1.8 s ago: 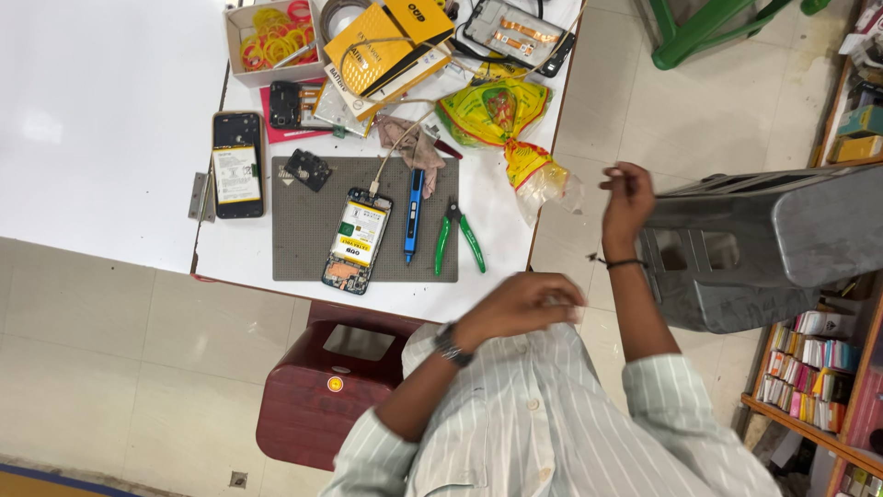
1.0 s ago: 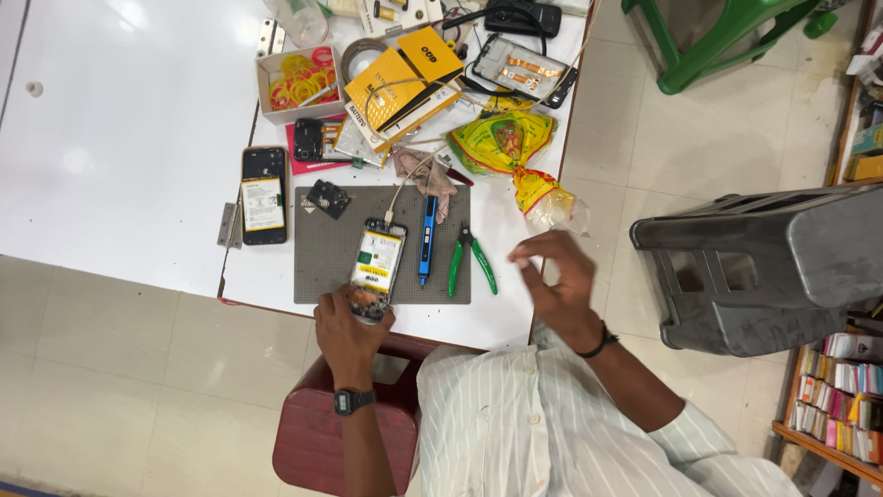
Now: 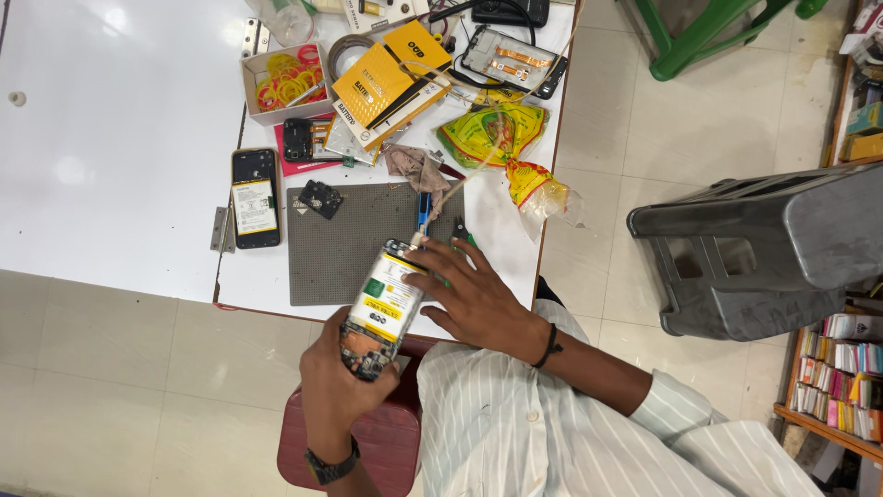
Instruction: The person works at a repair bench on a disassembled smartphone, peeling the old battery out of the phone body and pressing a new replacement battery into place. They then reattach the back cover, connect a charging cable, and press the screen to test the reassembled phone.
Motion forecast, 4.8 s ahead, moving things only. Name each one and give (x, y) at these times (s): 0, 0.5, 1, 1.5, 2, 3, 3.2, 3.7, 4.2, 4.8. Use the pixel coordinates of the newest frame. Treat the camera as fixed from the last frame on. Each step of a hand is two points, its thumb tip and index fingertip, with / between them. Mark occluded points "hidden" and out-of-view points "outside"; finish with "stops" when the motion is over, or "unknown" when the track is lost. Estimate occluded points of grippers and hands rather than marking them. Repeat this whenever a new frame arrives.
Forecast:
opened smartphone with yellow and white battery: (382, 309) (423, 345) (427, 293) (426, 269) (406, 286) (347, 317) (372, 307) (433, 293) (452, 260) (435, 261)
white charging cable: (486, 159) (516, 196) (463, 210) (433, 188) (435, 206) (447, 220) (444, 212) (440, 197) (466, 198) (441, 201)
left hand: (390, 359)/(354, 309) (419, 421)/(394, 329) (390, 350)/(423, 277) (411, 283)/(415, 254) (404, 283)/(397, 269) (340, 277)/(345, 295) (368, 266)/(370, 284) (360, 308)/(436, 240) (426, 233)/(441, 212) (404, 236)/(426, 210)
right hand: (430, 313)/(408, 278) (444, 320)/(427, 292) (444, 318)/(441, 294) (444, 296)/(446, 301) (431, 326)/(430, 295) (450, 344)/(457, 343) (469, 335)/(472, 326) (493, 317)/(491, 311) (513, 294)/(510, 284) (491, 304)/(482, 294)

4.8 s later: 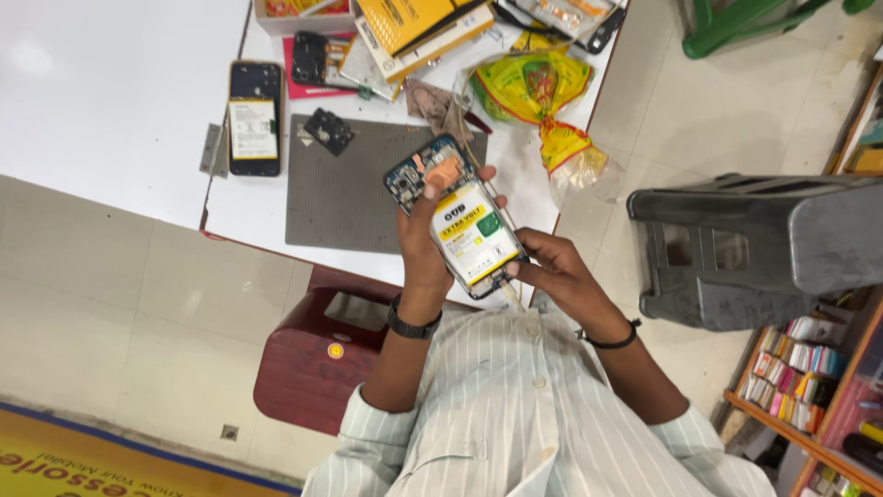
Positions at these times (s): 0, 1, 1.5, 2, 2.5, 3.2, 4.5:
opened smartphone with yellow and white battery: (457, 217) (412, 215) (417, 213) (423, 213) (418, 214) stops
white charging cable: (469, 152) (440, 151) stops
left hand: (432, 185)/(457, 159) (378, 187)/(410, 157) (386, 178)/(419, 155) (395, 180)/(428, 157) (388, 181)/(422, 160) (388, 186)/(425, 165) (379, 183)/(416, 160)
right hand: (508, 269)/(499, 257) (459, 274)/(455, 261) (458, 271)/(457, 255) (463, 274)/(461, 255) (459, 274)/(456, 259) (456, 278)/(455, 257) (451, 278)/(451, 261)

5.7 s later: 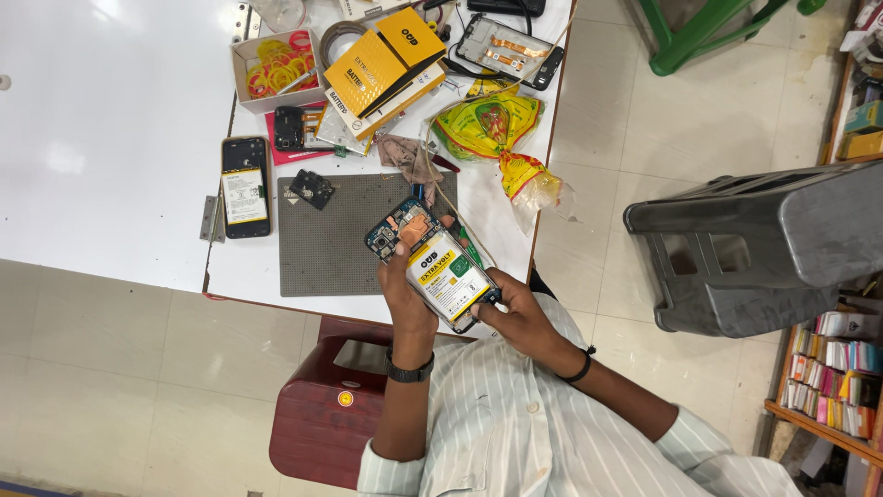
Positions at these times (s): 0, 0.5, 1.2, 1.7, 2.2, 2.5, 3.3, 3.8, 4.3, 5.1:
opened smartphone with yellow and white battery: (432, 265) (432, 262) (437, 267) (409, 278) (397, 244) (390, 213) (304, 144) (292, 130) outside (365, 207)
white charging cable: (448, 203) (454, 194) (442, 196) (426, 208) (412, 164) (393, 118) (312, 37) (307, 25) outside (329, 99)
left hand: (403, 243)/(427, 218) (360, 248)/(423, 201) (361, 250)/(444, 204) (325, 264)/(414, 217) (300, 217)/(401, 168) (288, 173)/(400, 133) (164, 82)/(298, 38) (137, 58)/(283, 16) outside (348, 186)/(360, 187)
right hand: (473, 309)/(467, 294) (477, 307)/(468, 290) (480, 315)/(471, 296) (459, 325)/(448, 304) (451, 304)/(443, 286) (447, 278)/(436, 258) (381, 224)/(368, 201) (368, 209)/(357, 189) (229, 98)/(224, 75) (403, 264)/(403, 248)

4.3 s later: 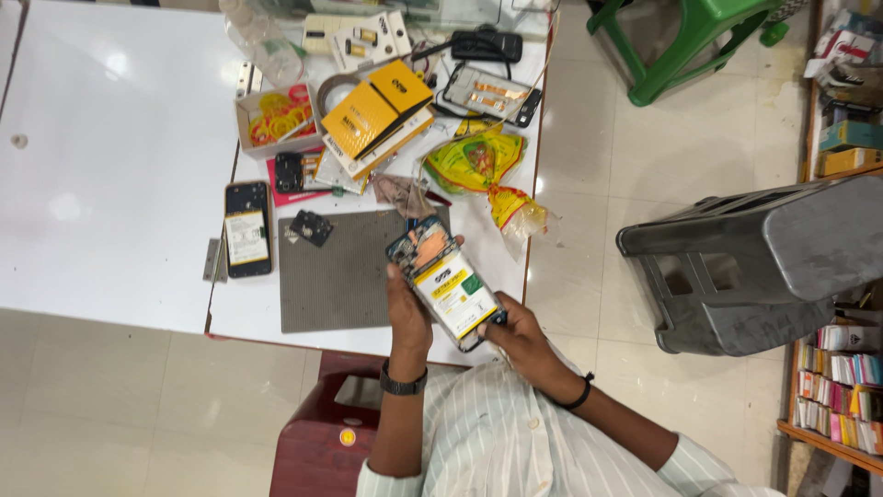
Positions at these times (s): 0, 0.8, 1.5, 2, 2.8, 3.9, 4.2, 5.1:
opened smartphone with yellow and white battery: (446, 282) (492, 345) (510, 347) (517, 348) (515, 350) (516, 351) (521, 357) (518, 372)
white charging cable: (424, 204) (469, 279) (492, 288) (502, 290) (504, 295) (523, 313) (536, 321) (540, 336)
left hand: (385, 264)/(430, 236) (487, 337)/(491, 334) (505, 334)/(507, 336) (510, 337)/(513, 339) (507, 339)/(510, 337) (506, 338)/(509, 337) (508, 341)/(512, 342) (503, 357)/(508, 358)
right hand: (471, 328)/(463, 312) (517, 382)/(515, 370) (536, 383)/(532, 370) (542, 384)/(539, 372) (539, 388)/(536, 373) (541, 387)/(535, 371) (548, 392)/(542, 378) (546, 405)/(542, 396)

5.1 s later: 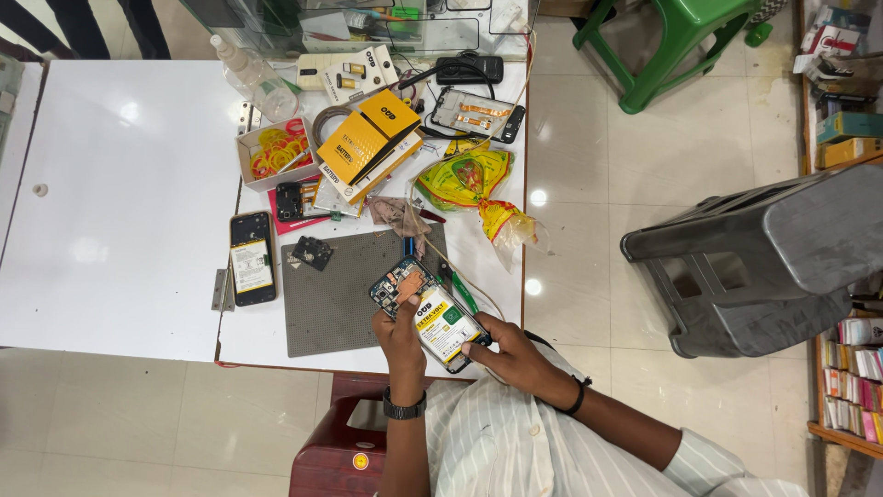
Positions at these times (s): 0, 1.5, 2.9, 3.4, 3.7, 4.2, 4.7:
opened smartphone with yellow and white battery: (430, 313) (395, 308) (416, 304) stops
left hand: (413, 298)/(421, 300) (375, 296)/(379, 291) (398, 291)/(404, 292) stops
right hand: (462, 348)/(461, 340) (447, 349)/(456, 359) (454, 335)/(457, 337) stops

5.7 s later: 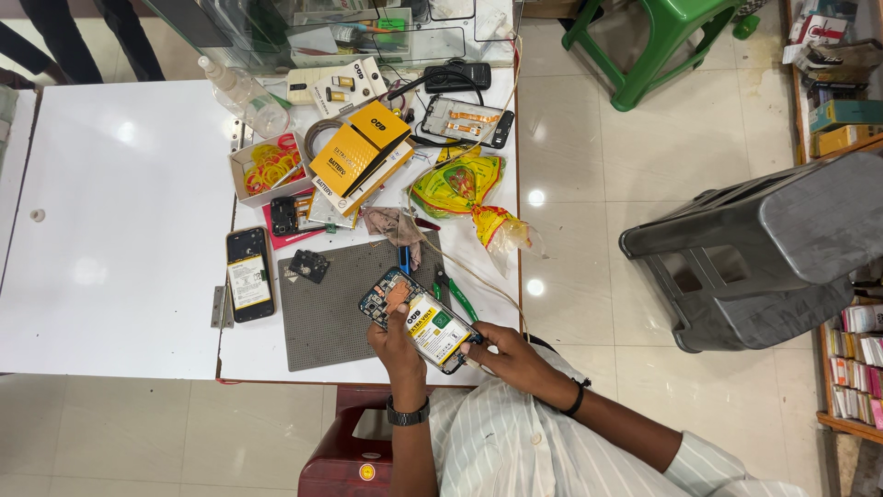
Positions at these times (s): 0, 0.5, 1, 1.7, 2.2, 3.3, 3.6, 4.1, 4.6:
left hand: (400, 306)/(406, 308) (406, 304)/(411, 303) (410, 304)/(416, 308) (412, 305)/(416, 307) (414, 304)/(417, 310) (417, 303)/(421, 307) (418, 302)/(422, 307) (414, 302)/(415, 292) (418, 299)/(421, 290)
right hand: (463, 348)/(461, 349) (468, 344)/(462, 345) (470, 344)/(466, 346) (471, 341)/(468, 346) (472, 341)/(469, 345) (473, 341)/(470, 344) (473, 340)/(470, 345) (480, 336)/(463, 350) (492, 315)/(459, 345)

